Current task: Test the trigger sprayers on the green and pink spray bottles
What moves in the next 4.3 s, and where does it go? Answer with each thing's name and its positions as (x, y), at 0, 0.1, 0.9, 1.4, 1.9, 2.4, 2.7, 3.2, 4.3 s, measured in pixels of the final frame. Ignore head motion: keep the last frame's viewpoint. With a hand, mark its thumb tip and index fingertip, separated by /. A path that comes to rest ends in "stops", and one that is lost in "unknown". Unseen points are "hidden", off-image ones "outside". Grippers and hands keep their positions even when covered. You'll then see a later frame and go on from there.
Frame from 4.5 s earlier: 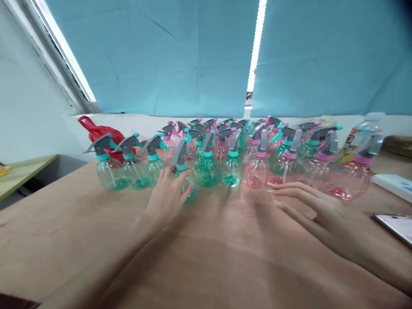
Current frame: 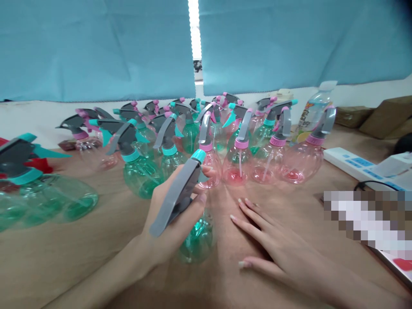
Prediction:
left hand: (205, 196)/(212, 169) (205, 196)/(212, 171) (205, 196)/(213, 173) (203, 196)/(214, 175) (202, 204)/(204, 196) (204, 200)/(213, 171) (203, 198)/(212, 172) (204, 194)/(214, 178) (202, 191)/(217, 174)

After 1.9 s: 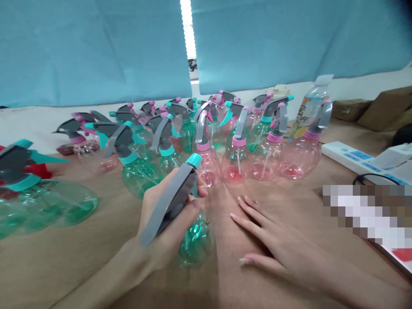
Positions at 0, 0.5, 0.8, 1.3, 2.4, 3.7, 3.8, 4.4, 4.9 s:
left hand: (200, 203)/(202, 196) (201, 200)/(209, 170) (201, 198)/(209, 172) (201, 194)/(211, 177) (199, 191)/(214, 173) (204, 196)/(211, 171) (204, 197)/(211, 172) (202, 199)/(212, 172) (202, 203)/(216, 180)

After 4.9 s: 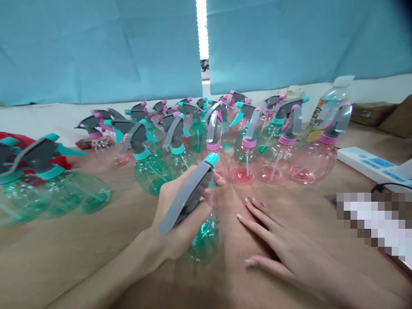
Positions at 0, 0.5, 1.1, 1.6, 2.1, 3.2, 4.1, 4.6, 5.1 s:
left hand: (212, 200)/(227, 178) (209, 201)/(215, 196) (213, 195)/(221, 175) (213, 194)/(223, 172) (215, 196)/(223, 171) (214, 196)/(223, 173) (210, 200)/(215, 192) (208, 195)/(215, 171) (210, 193)/(220, 169)

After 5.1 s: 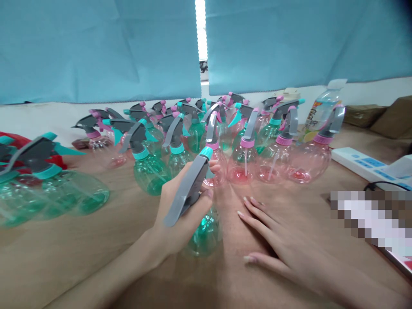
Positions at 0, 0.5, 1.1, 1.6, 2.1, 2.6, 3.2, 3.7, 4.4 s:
left hand: (210, 192)/(220, 168) (210, 192)/(219, 172) (210, 191)/(219, 169) (211, 199)/(220, 188) (210, 200)/(212, 188) (209, 194)/(218, 172) (209, 193)/(218, 174) stops

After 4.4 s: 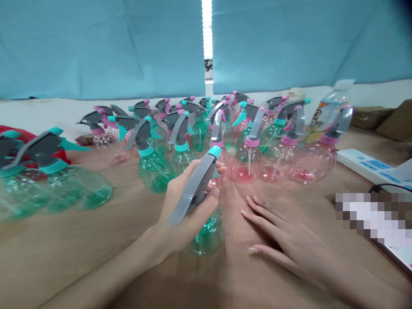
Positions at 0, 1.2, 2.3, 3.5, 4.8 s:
green spray bottle with grey trigger head: (204, 218) (207, 220) (206, 220) (207, 224) (198, 239)
left hand: (216, 192)/(224, 173) (216, 195)/(224, 173) (219, 192)/(227, 169) (222, 195)/(225, 188) (217, 221)/(214, 191)
right hand: (252, 248)/(243, 211) (252, 248)/(243, 212) (252, 247)/(243, 211) (251, 249)/(241, 211) (192, 289)/(197, 211)

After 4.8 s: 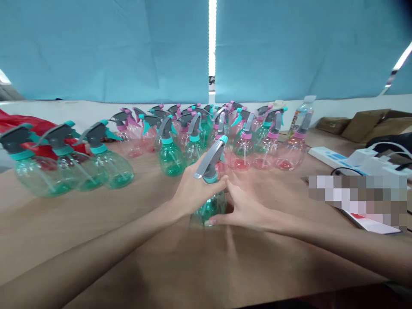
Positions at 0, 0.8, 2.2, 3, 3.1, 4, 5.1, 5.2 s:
green spray bottle with grey trigger head: (210, 194) (134, 194) (142, 165) stops
green spray bottle with grey trigger head: (171, 154) (171, 154) (169, 160) (168, 166) (168, 170) (207, 218) (201, 202) (200, 200)
left hand: (224, 177)/(221, 161) (138, 192)/(128, 178) (148, 163)/(131, 155) (131, 174)/(123, 158) (134, 179)/(129, 165) (218, 190)/(220, 171) (211, 173)/(218, 161) (210, 172)/(218, 159)
right hand: (207, 224)/(208, 180) (135, 220)/(153, 185) (161, 156)/(169, 149) (161, 163)/(170, 157) (161, 167)/(171, 160) (211, 227)/(212, 203) (232, 200)/(229, 188) (232, 201)/(229, 187)

